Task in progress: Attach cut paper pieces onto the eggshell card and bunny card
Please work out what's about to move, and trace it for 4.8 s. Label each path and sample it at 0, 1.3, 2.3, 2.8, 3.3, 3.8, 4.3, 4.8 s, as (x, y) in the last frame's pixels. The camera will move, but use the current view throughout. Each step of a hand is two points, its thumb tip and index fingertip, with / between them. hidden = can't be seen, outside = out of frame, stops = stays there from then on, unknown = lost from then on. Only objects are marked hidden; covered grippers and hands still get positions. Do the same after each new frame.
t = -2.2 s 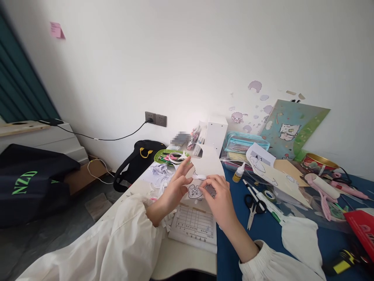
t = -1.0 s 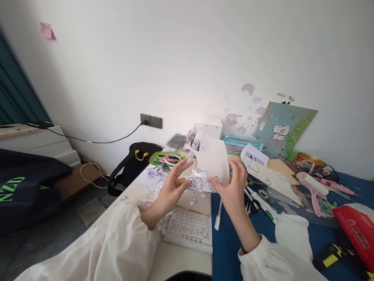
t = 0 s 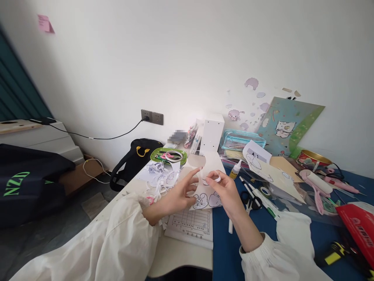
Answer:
cut cream card with bunny cutouts: (205, 172) (203, 161) (204, 163) (203, 159) (204, 158) (199, 154) (192, 154) (190, 155)
curved paper strip with black outline: (209, 180) (204, 191) (206, 187) (202, 184) (208, 180) (208, 180) (196, 207) (204, 207)
left hand: (200, 200)/(203, 168) (199, 185)/(198, 161) (198, 186)/(199, 164) (198, 182)/(197, 159) (199, 184)/(197, 157) (199, 185)/(192, 157) (190, 181)/(182, 156) (185, 176)/(179, 155)
right hand: (206, 177)/(208, 180) (202, 190)/(202, 183) (214, 174)/(215, 177) (209, 182)/(209, 173) (212, 178)/(213, 174) (213, 176)/(215, 174) (198, 200)/(195, 200) (201, 198)/(200, 196)

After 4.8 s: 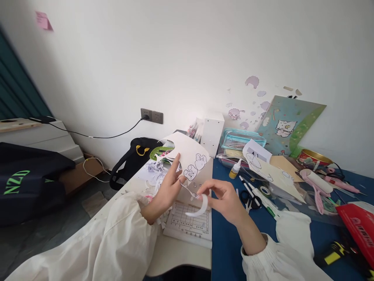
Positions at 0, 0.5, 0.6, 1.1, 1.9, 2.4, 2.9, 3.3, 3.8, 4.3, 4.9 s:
cut cream card with bunny cutouts: (189, 155) (198, 160) (201, 161) (208, 148) (206, 138) (204, 148) (205, 150) (200, 141) (189, 119) (195, 106) (167, 86)
curved paper strip with black outline: (202, 207) (250, 166) (244, 172) (217, 178) (235, 132) (224, 146) (221, 150) (231, 139) (237, 112) (242, 109) (219, 110)
right hand: (199, 197)/(199, 196) (250, 164)/(247, 167) (243, 167)/(240, 168) (219, 171)/(219, 171) (232, 120)/(235, 143) (219, 131)/(224, 149) (219, 136)/(219, 150) (238, 134)/(235, 149) (234, 128)/(229, 121) (232, 120)/(230, 116) (214, 123)/(208, 111)

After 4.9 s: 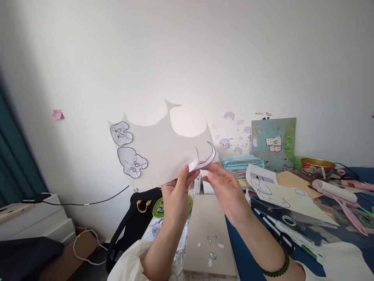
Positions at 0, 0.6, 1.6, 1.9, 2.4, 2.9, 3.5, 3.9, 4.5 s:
cut cream card with bunny cutouts: (162, 151) (157, 156) (140, 171) (135, 175) (136, 171) (156, 173) (177, 175) (220, 196) (221, 203)
curved paper strip with black outline: (209, 158) (203, 160) (189, 168) (186, 170) (185, 171) (194, 174) (204, 178) (243, 177) (224, 165)
left hand: (187, 165)/(191, 164) (176, 170)/(185, 167) unknown
right hand: (208, 173)/(200, 163) (207, 175)/(198, 166) (197, 180)/(188, 173) (193, 185)/(183, 174) (191, 187)/(180, 176) (208, 181)/(209, 187) (212, 172)/(214, 175) (239, 169)/(238, 170) (227, 170)/(219, 164)

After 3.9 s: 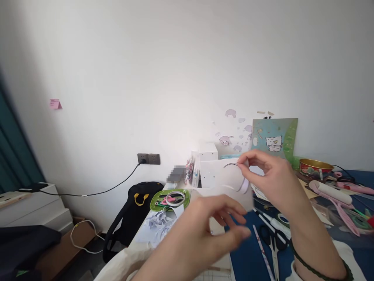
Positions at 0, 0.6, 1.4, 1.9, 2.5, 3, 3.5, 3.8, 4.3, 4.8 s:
cut cream card with bunny cutouts: (219, 192) (220, 199) (216, 189) (216, 197) (219, 200) (222, 201) (223, 218) (216, 213) (212, 218) (209, 224)
curved paper strip with black outline: (243, 175) (225, 162) (228, 164) (217, 182) (222, 177) (234, 176) (220, 183) (216, 182) (213, 179) (210, 179)
left hand: (247, 231)/(248, 221) (204, 176)/(201, 168) (205, 174)/(200, 165) (203, 172)/(202, 166) (201, 169)/(200, 158) (200, 171)/(204, 167) (209, 184)/(212, 176) (204, 182)/(204, 179) (207, 179)/(205, 178) (202, 173)/(199, 186)
right hand: (239, 166)/(239, 167) (227, 167)/(220, 160) (228, 163)/(233, 163) (214, 179)/(211, 178) (216, 168)/(221, 180) (229, 167)/(233, 178) (216, 175)/(219, 184) (213, 173)/(218, 184) (213, 173)/(218, 185) (210, 173)/(212, 185)

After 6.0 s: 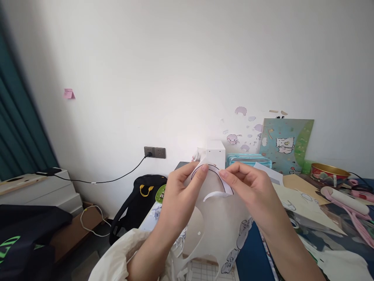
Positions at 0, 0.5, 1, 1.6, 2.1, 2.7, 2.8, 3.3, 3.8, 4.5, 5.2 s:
cut cream card with bunny cutouts: (219, 220) (218, 220) (214, 212) (235, 230) (234, 225) (222, 215) (221, 215) (219, 209) (218, 217) (219, 212) (221, 213)
curved paper strip with black outline: (219, 174) (220, 176) (221, 178) (234, 183) (240, 179) (234, 175) (233, 173) (228, 172) (225, 179) (234, 177) (233, 176)
left hand: (208, 165)/(208, 183) (207, 165)/(211, 180) (207, 169)/(203, 192) (224, 178)/(222, 171) (221, 179)/(220, 169) (212, 175)/(214, 166) (211, 174)/(213, 166) (208, 173)/(209, 165) (209, 171)/(210, 165) (213, 176)/(216, 171) (210, 173)/(211, 167)
right hand: (221, 168)/(224, 185) (220, 169)/(224, 185) (219, 170)/(223, 188) (228, 175)/(225, 171) (236, 170)/(234, 162) (236, 176)/(243, 183) (236, 175)/(245, 182) (230, 175)/(238, 191) (226, 182)/(231, 194) (234, 167)/(248, 195) (241, 167)/(251, 194)

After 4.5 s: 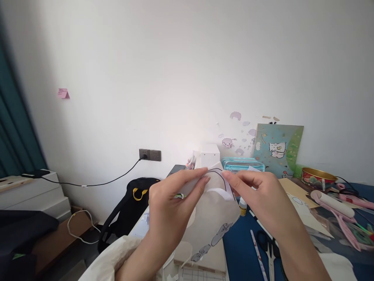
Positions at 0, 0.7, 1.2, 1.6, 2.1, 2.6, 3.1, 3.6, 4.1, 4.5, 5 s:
cut cream card with bunny cutouts: (209, 215) (210, 216) (211, 225) (207, 229) (209, 234) (201, 238) (203, 225) (204, 219) (206, 210) (205, 215) (202, 220)
curved paper strip with black outline: (224, 180) (223, 180) (216, 176) (217, 181) (226, 193) (225, 194) (219, 187) (218, 184) (214, 183) (213, 183) (221, 179)
left hand: (204, 179)/(207, 174) (201, 176)/(202, 170) (194, 172)/(192, 165) (196, 174)/(195, 169) (206, 181)/(205, 177) (204, 182)/(202, 178) (203, 180)/(200, 176) (198, 171)/(193, 179) (201, 178)/(195, 190) (195, 171)/(190, 184) (195, 174)/(192, 170)
right hand: (224, 171)/(237, 198) (231, 171)/(240, 198) (225, 182)/(213, 168) (226, 176)/(215, 176) (226, 183)/(222, 189) (226, 188)/(216, 189) (218, 179)/(218, 188) (218, 178)/(216, 187) (215, 176)/(213, 184) (214, 176)/(213, 184) (221, 174)/(219, 163)

